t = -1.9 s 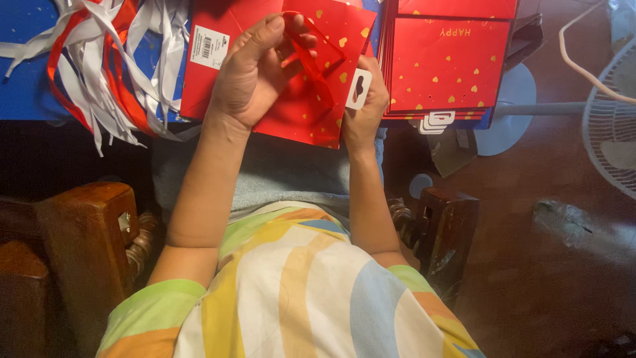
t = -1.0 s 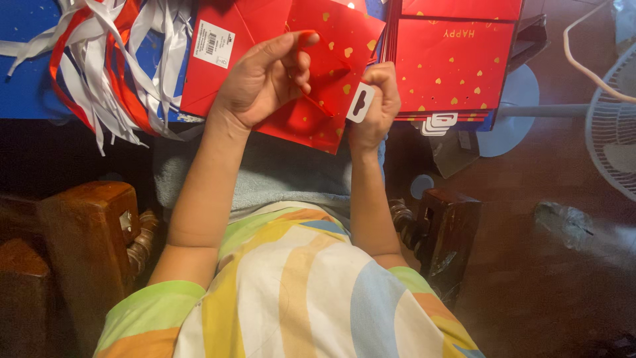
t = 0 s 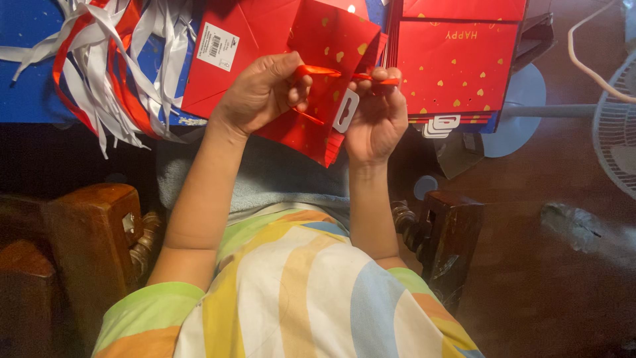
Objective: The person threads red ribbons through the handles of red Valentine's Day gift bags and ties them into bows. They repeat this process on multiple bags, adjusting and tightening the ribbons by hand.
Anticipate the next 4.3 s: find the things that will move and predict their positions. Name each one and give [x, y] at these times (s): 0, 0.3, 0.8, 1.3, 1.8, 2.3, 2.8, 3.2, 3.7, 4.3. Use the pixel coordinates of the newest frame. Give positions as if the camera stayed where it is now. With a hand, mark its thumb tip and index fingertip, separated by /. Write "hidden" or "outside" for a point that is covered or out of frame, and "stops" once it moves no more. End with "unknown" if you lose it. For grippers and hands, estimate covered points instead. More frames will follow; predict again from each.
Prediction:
red Valentine's gift bag: [280, 66] [280, 65] [280, 65] [280, 65] [280, 65] [278, 64] [266, 65] [272, 77] [301, 111] [323, 162]
red satin ribbon: [333, 73] [345, 70] [348, 73] [360, 79] [362, 82] [364, 89] [363, 75] [361, 75] [318, 114] [333, 143]
left hand: [289, 53]/[298, 75] [289, 57]/[296, 78] [294, 62]/[302, 79] [297, 67]/[304, 82] [300, 70]/[304, 83] [299, 68]/[303, 79] [323, 114]/[305, 49] [296, 118]/[305, 69] [299, 160]/[333, 133] [301, 183]/[338, 165]
right hand: [393, 84]/[389, 76] [376, 79]/[368, 57] [374, 75]/[363, 70] [340, 82]/[342, 71] [343, 78]/[344, 67] [350, 73]/[343, 73] [351, 81]/[363, 45] [377, 134]/[405, 81] [325, 179]/[322, 163] [367, 179]/[394, 172]

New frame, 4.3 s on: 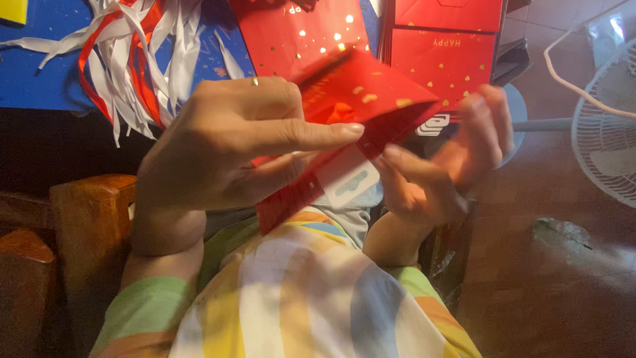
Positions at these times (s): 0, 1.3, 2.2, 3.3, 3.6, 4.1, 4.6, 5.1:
red Valentine's gift bag: [333, 119] [286, 118] [298, 60] [296, 61] [296, 61] [281, 61] [251, 67] [249, 70]
red satin ribbon: [340, 111] [314, 143] hidden hidden hidden hidden hidden hidden
red satin ribbon: hidden hidden [145, 66] [283, 99] [343, 114] [388, 157] [405, 184] [337, 115]
left hand: [309, 153]/[346, 128] [267, 106]/[246, 84] [159, 86]/[147, 78] [254, 85]/[257, 75] [278, 79]/[285, 82] [326, 126]/[330, 99] [283, 145]/[282, 126] [316, 123]/[303, 101]
right hand: [369, 156]/[394, 144] [335, 136]/[332, 115] [326, 123]/[320, 98] [356, 132]/[354, 124] [452, 176]/[457, 164] [532, 207]/[516, 212] [447, 172]/[439, 162] [339, 125]/[341, 120]

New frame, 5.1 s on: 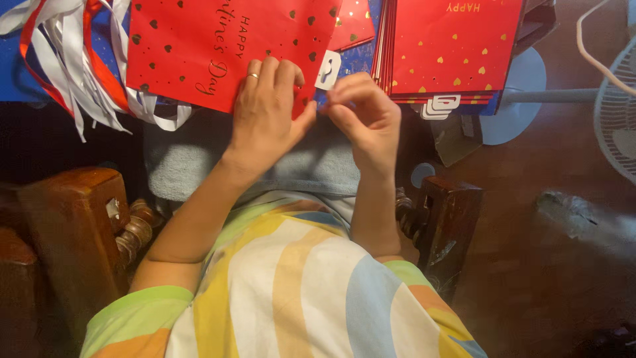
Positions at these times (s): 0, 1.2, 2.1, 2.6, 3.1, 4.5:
red satin ribbon: [331, 97] [297, 86] [276, 68] [286, 69] [288, 72] [241, 76]
left hand: [310, 103]/[294, 80] [289, 86]/[288, 81] [247, 50]/[254, 39] [267, 55]/[270, 50] [267, 54]/[265, 48] [201, 17]/[206, 19]
right hand: [333, 110]/[336, 104] [309, 94]/[305, 73] [313, 96]/[309, 73] [326, 91]/[339, 48] [304, 103]/[304, 78] [306, 103]/[303, 81]

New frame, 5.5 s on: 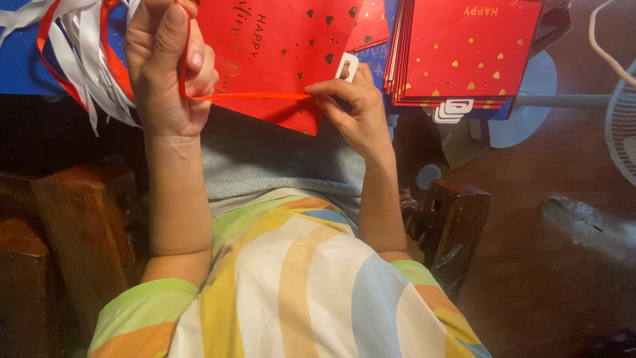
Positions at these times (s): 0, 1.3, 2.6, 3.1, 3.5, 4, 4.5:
red Valentine's gift bag: [256, 48] [249, 41] [243, 42] [242, 42] [248, 46] stops
red satin ribbon: [229, 96] [284, 124] [294, 108] [288, 116] [292, 77] [303, 49] [306, 43]
left hand: [171, 11]/[189, 30] [309, 36]/[314, 28] [311, 36]/[309, 31] [323, 36]/[315, 17] [294, 31]/[298, 23] [292, 32]/[292, 23] [286, 27]/[294, 21]
right hand: [318, 99]/[312, 86] [352, 72]/[369, 31] [337, 59]/[332, 30] [330, 49]/[329, 36] [340, 42]/[336, 38] [378, 42]/[372, 38] [405, 48]/[397, 41]

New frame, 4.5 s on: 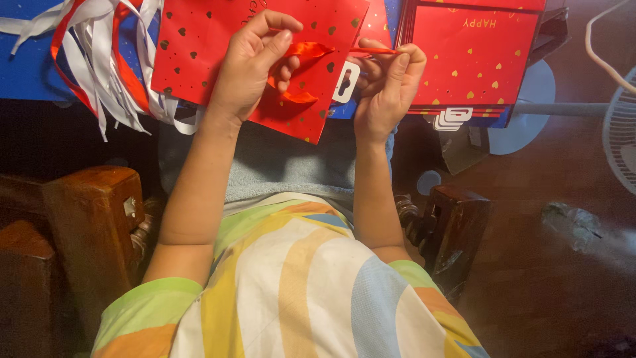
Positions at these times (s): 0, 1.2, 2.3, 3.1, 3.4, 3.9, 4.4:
red satin ribbon: [310, 52] [317, 57] [321, 66] [317, 76] [318, 73] [324, 64] [368, 47]
left hand: [291, 36]/[299, 31] [300, 41]/[307, 22] [306, 54]/[313, 31] [318, 64]/[317, 59] [316, 63]/[318, 54] [311, 58]/[313, 44] [326, 86]/[322, 51]
right hand: [406, 57]/[399, 50] [434, 70]/[427, 60] [357, 58]/[361, 41] [356, 59]/[363, 56] [356, 58]/[359, 61] [374, 49]/[375, 50] [403, 48]/[397, 47]

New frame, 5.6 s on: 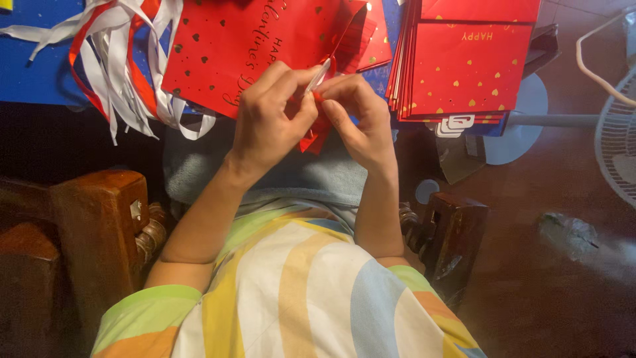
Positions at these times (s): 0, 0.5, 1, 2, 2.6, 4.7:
red Valentine's gift bag: [263, 58] [273, 65] [320, 80] [314, 62] [292, 52] hidden
red satin ribbon: [328, 68] [324, 75] [338, 118] [317, 165] hidden hidden
white satin ribbon: [193, 132] [193, 132] [193, 132] hidden hidden [241, 91]
left hand: [309, 97]/[318, 69] [308, 117]/[321, 89] [322, 152]/[348, 123] [234, 105]/[230, 96] [179, 73]/[206, 42] outside
right hand: [326, 104]/[325, 98] [345, 103]/[336, 96] [353, 146]/[350, 144] [389, 108]/[415, 72] [395, 84]/[427, 51] [264, 43]/[252, 33]

